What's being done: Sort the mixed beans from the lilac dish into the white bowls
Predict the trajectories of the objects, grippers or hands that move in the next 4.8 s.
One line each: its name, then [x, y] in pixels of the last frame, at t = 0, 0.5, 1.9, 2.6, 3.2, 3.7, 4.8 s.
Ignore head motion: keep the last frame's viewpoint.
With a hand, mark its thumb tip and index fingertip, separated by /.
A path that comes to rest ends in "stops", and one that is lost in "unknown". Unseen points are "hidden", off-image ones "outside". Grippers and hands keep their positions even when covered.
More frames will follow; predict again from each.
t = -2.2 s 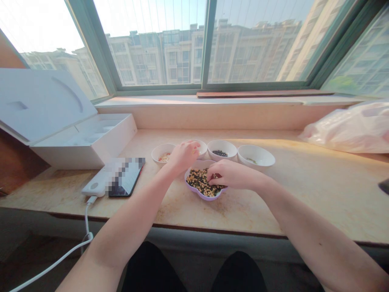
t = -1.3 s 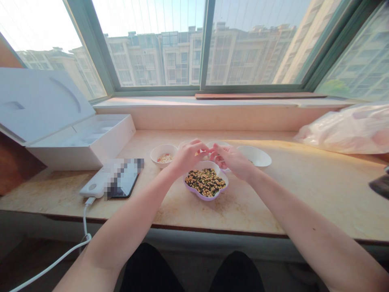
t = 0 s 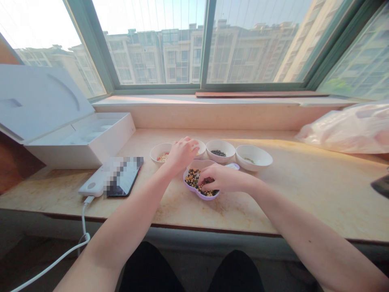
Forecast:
small pinch of beans: hidden [201, 186] [212, 152] hidden hidden hidden hidden
small pinch of beans: hidden hidden hidden hidden hidden [205, 177] [208, 154]
left hand: [197, 148]/[198, 148] [196, 147]/[198, 147] [215, 154]/[212, 157] [187, 147]/[187, 151] [188, 146]/[188, 151] [187, 145]/[188, 150] [205, 152]/[207, 160]
right hand: [203, 189]/[200, 193] [201, 187]/[202, 189] [211, 146]/[210, 160] [208, 176]/[203, 177] [207, 180]/[206, 184] [208, 179]/[207, 183] [205, 153]/[212, 166]

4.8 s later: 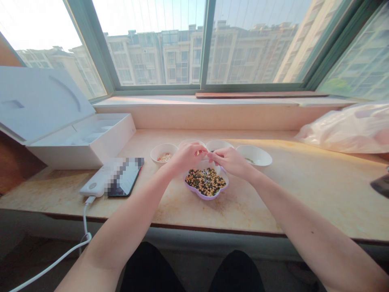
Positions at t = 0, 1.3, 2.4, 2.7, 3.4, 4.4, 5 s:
small pinch of beans: hidden [204, 178] [204, 156] hidden hidden hidden hidden
left hand: [205, 152]/[207, 160] [190, 147]/[190, 151] [200, 154]/[204, 160] [201, 170]/[207, 176] [209, 181]/[215, 184] [208, 181]/[216, 183] [192, 146]/[194, 150]
right hand: [204, 154]/[212, 166] [206, 180]/[197, 180] [206, 161]/[202, 158] [213, 152]/[211, 148] [222, 147]/[216, 145] [218, 149]/[213, 145] [208, 174]/[200, 174]

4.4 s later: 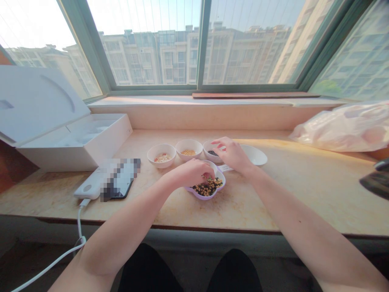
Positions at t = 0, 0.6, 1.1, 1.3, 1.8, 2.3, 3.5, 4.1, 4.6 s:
small pinch of beans: hidden hidden hidden hidden hidden [198, 181] [204, 155] [201, 153] hidden
left hand: [205, 181]/[213, 183] [189, 146]/[191, 151] [189, 146]/[188, 149] [188, 147]/[189, 151] [190, 149]/[190, 154] [191, 150]/[192, 155] [204, 157]/[205, 163] [198, 153]/[201, 159] [189, 148]/[190, 155]
right hand: [214, 149]/[209, 145] [205, 173]/[197, 174] [204, 184]/[194, 184] [205, 183]/[194, 184] [204, 181]/[195, 185] [205, 182]/[195, 185] [203, 158]/[204, 153] [207, 159]/[203, 149] [200, 171]/[195, 168]

